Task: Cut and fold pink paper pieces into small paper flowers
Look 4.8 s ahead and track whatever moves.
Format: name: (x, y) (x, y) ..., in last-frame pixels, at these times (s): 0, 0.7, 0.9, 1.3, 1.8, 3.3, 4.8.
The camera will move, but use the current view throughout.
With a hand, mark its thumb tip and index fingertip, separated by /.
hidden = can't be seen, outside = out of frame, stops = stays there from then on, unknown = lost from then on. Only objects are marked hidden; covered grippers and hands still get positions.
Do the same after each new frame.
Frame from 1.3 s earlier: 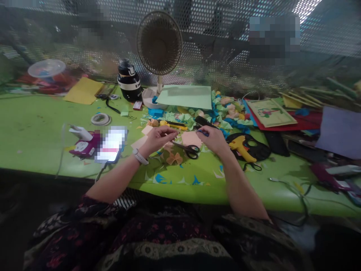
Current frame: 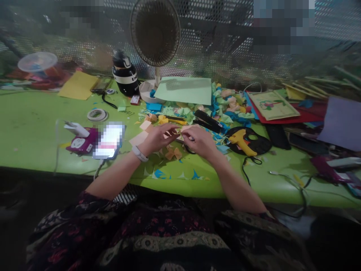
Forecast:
yellow glue gun: (240, 140) (240, 140) (240, 140) (240, 140) (240, 140) (240, 140) (202, 123)
small pink paper flower: (178, 132) (169, 126) (169, 126) (169, 125) (179, 133) (166, 119) (169, 120)
left hand: (178, 136)/(182, 129) (170, 128)/(170, 130) (170, 128)/(169, 131) (170, 126)/(169, 130) (179, 131)/(178, 131) (169, 120)/(165, 122) (170, 122)/(166, 124)
right hand: (183, 135)/(180, 136) (181, 145)/(177, 147) (180, 146)/(178, 146) (182, 154)/(180, 152) (186, 143)/(184, 143) (237, 126)/(233, 122) (193, 133)/(195, 132)

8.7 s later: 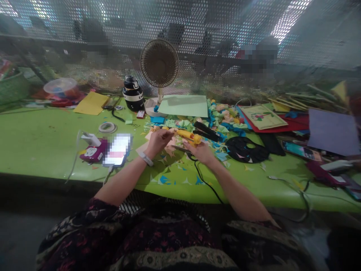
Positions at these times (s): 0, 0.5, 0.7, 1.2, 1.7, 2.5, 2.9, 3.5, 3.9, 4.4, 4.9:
yellow glue gun: (190, 136) (191, 137) (191, 137) (190, 137) (192, 136) (244, 144) (241, 150) stops
small pink paper flower: (173, 132) (173, 132) (173, 132) (173, 132) (173, 132) (173, 132) (172, 133) (174, 135) (179, 143) stops
left hand: (174, 134)/(172, 138) (175, 135)/(172, 138) (174, 134)/(172, 138) (175, 134)/(171, 139) (175, 134)/(171, 139) (173, 133)/(171, 136) (175, 133)/(172, 134) (176, 133)/(172, 135) (179, 143)/(176, 140) (179, 141)/(174, 139) (181, 144)/(177, 141)
right hand: (184, 142)/(183, 139) (184, 142)/(183, 138) (184, 142)/(184, 139) (184, 142)/(183, 139) (185, 140)/(186, 139) (238, 150)/(245, 144) (212, 151)/(211, 151) (184, 159)/(184, 162) (183, 146)/(184, 148) (181, 148)/(182, 148) (184, 145)/(183, 146)

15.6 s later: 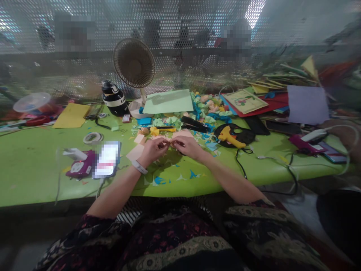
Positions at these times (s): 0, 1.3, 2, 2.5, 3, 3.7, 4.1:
blue pen: hidden (190, 132) (189, 132) (190, 131) (192, 128) (181, 139) (181, 142)
small pink paper flower: (170, 142) (160, 139) hidden hidden hidden hidden hidden
pink paper square: (183, 133) (183, 133) (180, 138) (181, 136) (183, 134) (164, 135) (165, 137)
left hand: (169, 146)/(168, 146) (158, 137)/(159, 136) (160, 142)/(158, 135) (160, 142)/(161, 137) (160, 139)/(160, 135) (166, 131)/(167, 135) (168, 135)/(169, 137)
right hand: (174, 144)/(169, 143) (189, 135)/(185, 135) (186, 136)/(185, 132) (184, 135)/(184, 130) (187, 128)/(187, 131) (172, 136)/(170, 133) (172, 140)/(167, 140)

